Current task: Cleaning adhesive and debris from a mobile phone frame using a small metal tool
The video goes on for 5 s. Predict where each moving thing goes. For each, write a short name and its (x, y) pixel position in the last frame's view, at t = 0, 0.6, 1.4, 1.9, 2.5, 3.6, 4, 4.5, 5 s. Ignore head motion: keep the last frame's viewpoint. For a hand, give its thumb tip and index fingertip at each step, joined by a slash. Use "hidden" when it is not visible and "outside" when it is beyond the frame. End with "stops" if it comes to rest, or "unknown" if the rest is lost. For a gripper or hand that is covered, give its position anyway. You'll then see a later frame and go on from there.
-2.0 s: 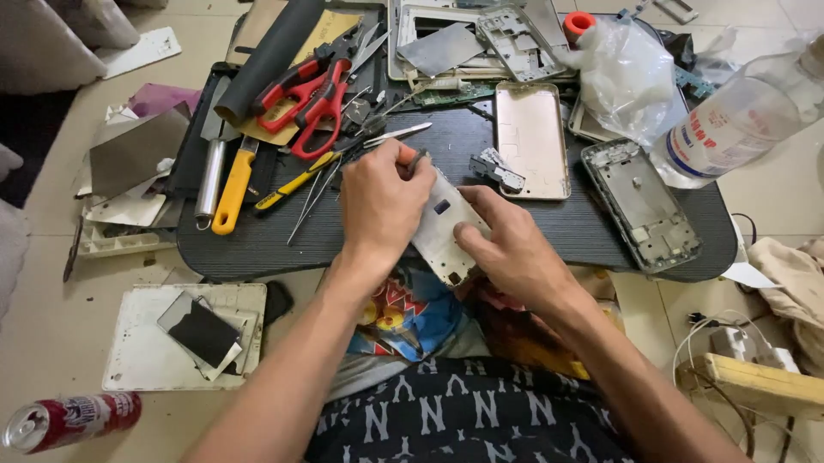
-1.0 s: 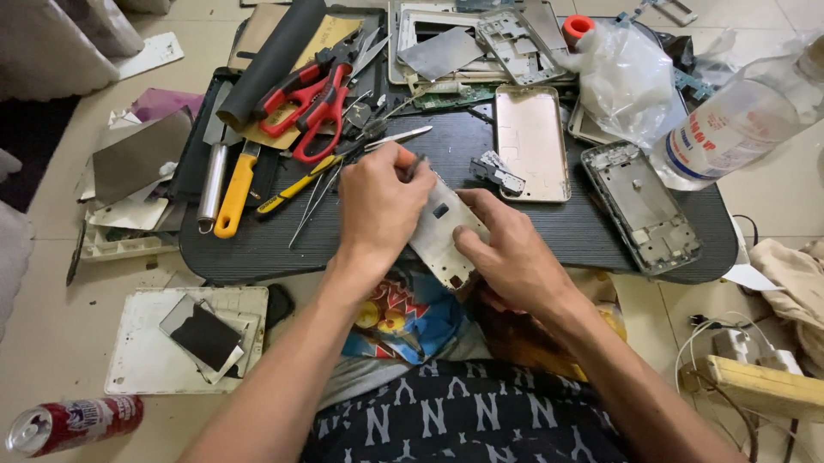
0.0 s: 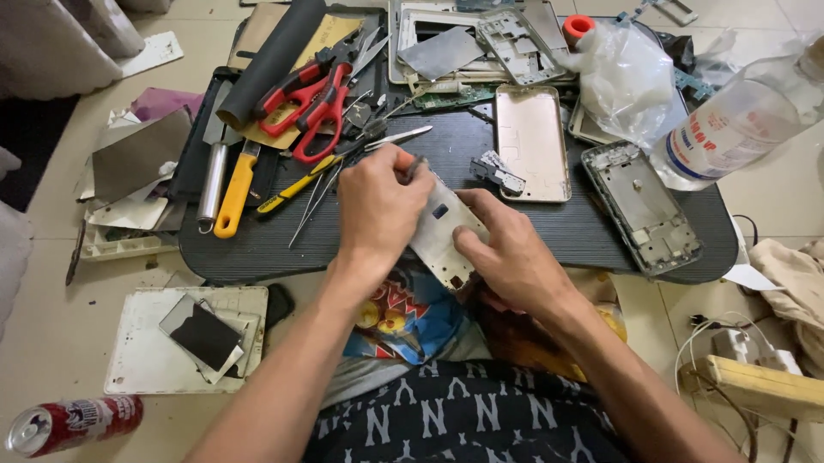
silver phone frame: (444, 230) (443, 233) (440, 228) (440, 226) (448, 165) (421, 181) stops
small razor blade: (415, 167) (416, 167) (402, 159) (403, 159) (387, 148) (360, 144) (364, 152) (345, 140) (349, 152)
left hand: (426, 173)/(419, 177) (422, 171)/(416, 178) (410, 163)/(407, 170) (413, 161)/(408, 168) (381, 158)/(385, 162) (360, 154)/(368, 160) (367, 159)/(370, 169) (345, 149)/(351, 157) (354, 159)/(363, 161)
right hand: (453, 239)/(447, 200) (456, 239)/(449, 201) (457, 240)/(448, 200) (456, 241)/(449, 202) (458, 189)/(461, 145) (434, 197)/(421, 188) stops

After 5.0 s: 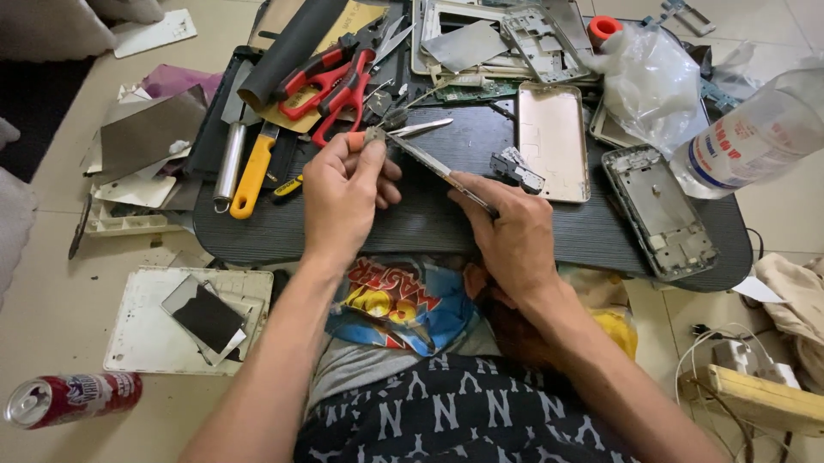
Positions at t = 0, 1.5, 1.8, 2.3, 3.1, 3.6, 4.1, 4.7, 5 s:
silver phone frame: (443, 172) (443, 166) (439, 173) (445, 185) (457, 188) (455, 186) stops
small razor blade: (375, 136) (401, 160) (408, 172) (424, 203) (443, 220) (425, 207) (409, 194) (406, 186) (405, 186)
left hand: (380, 144)/(387, 147) (403, 165)/(408, 181) (401, 179)/(408, 178) (412, 210)/(424, 196) (432, 210)/(439, 209) (434, 208)/(439, 206) (398, 182)/(403, 181) (394, 176)/(402, 177) (394, 172)/(402, 176)
right hand: (457, 190)/(445, 179) (464, 199)/(436, 169) (460, 241)/(431, 173) (444, 243)/(464, 163) (448, 242)/(483, 168) stops

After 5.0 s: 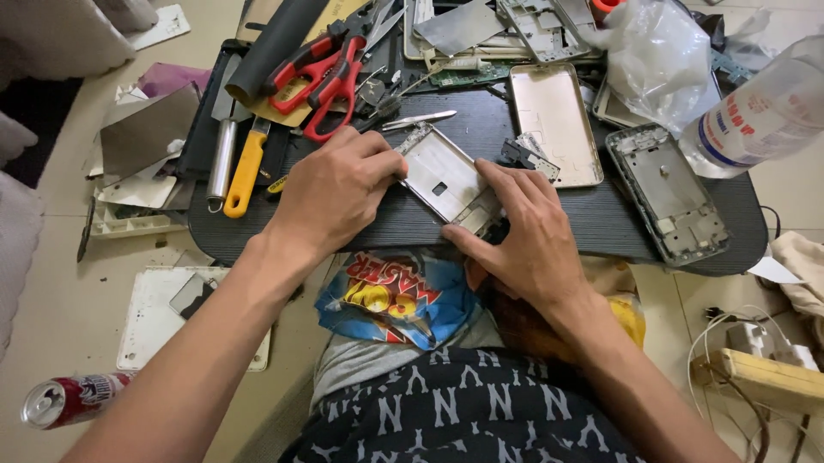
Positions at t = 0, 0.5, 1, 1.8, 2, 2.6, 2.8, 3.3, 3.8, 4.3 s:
left hand: (388, 167)/(397, 171) (402, 174)/(409, 175) (427, 205)/(431, 205) (407, 185)/(417, 185) (416, 190)/(428, 192) (422, 192)/(432, 193) (431, 197)/(433, 207) (429, 192)/(429, 203) (416, 190)/(417, 199) (417, 189)/(416, 201)

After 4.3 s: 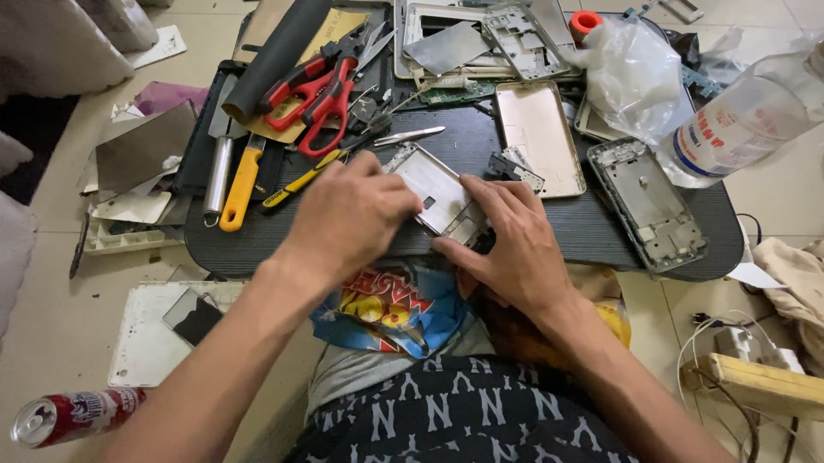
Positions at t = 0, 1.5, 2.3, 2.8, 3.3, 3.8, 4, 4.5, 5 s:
silver phone frame: (438, 194) (438, 192) (437, 194) (438, 192) (438, 192) (436, 192) (435, 191) (435, 178) (440, 158)
left hand: (408, 200)/(407, 212) (408, 199)/(410, 208) (401, 194)/(405, 204) (411, 200)/(414, 213) (394, 187)/(398, 197) (383, 184)/(391, 192) (403, 193)/(404, 204) (384, 163)/(390, 161) (374, 160)/(390, 157)
right hand: (439, 244)/(462, 177) (438, 242)/(463, 177) (439, 242)/(464, 176) (438, 241)/(463, 174) (438, 239)/(463, 175) (438, 239)/(462, 175) (436, 237)/(461, 174) (444, 211)/(459, 191) (455, 179)/(467, 176)

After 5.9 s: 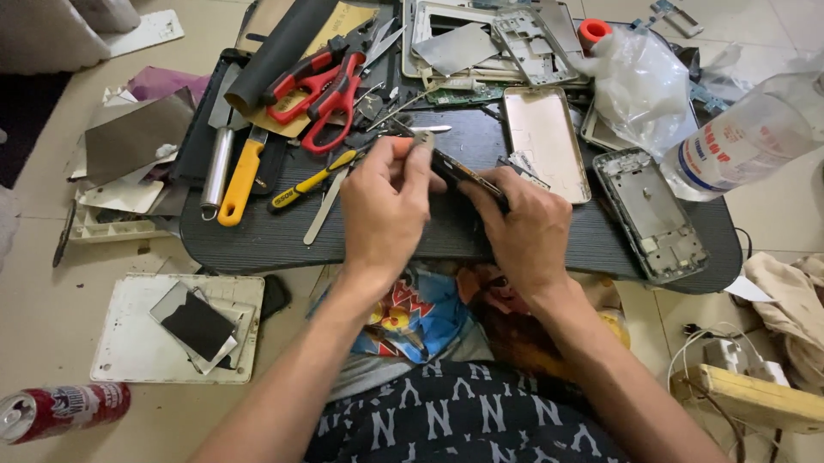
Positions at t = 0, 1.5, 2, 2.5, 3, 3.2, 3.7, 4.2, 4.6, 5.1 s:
silver phone frame: (456, 167) (453, 158) (476, 150) (475, 151) (473, 152) (459, 157) stops
small razor blade: (422, 143) (434, 178) (425, 188) stops
curved metal tweezers: (326, 206) (326, 206) (334, 193) (341, 181) (361, 183) (416, 179) (433, 171) (430, 172) (433, 174) (446, 189)
left hand: (425, 147)/(432, 157) (427, 182)/(432, 186) (401, 173)/(397, 171) (338, 195)/(329, 167) (369, 191)/(354, 159) (415, 177)/(418, 182) (434, 175)/(429, 179) (415, 174)/(421, 202) (427, 173)/(434, 188) (456, 196)/(451, 193)
right hand: (465, 182)/(476, 184) (468, 179)/(482, 182) (489, 169)/(497, 170) (488, 169)/(498, 172) (482, 172)/(485, 173) (474, 178)/(474, 176) stops

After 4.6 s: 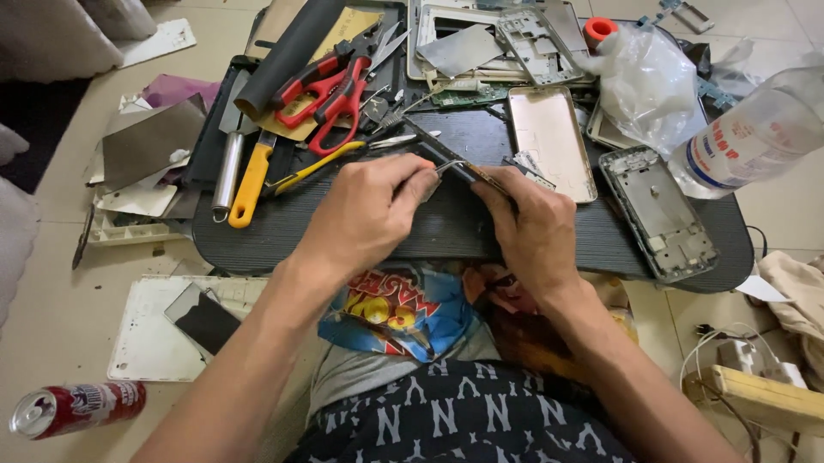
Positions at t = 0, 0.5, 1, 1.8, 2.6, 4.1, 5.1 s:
curved metal tweezers: (435, 172) (448, 187) (455, 195) (453, 207) (393, 160) (416, 180) (424, 185)
left hand: (430, 172)/(437, 187) (458, 195)/(454, 192) (458, 206)/(456, 216) (462, 207)/(455, 219) (421, 150)/(402, 162) (459, 193)/(431, 179) (441, 190)/(441, 199)
right hand: (476, 180)/(474, 179) (476, 181)/(473, 178) (475, 184)/(466, 170) (468, 194)/(467, 163) (470, 196)/(466, 168) (467, 209)/(460, 175) (474, 205)/(459, 175)

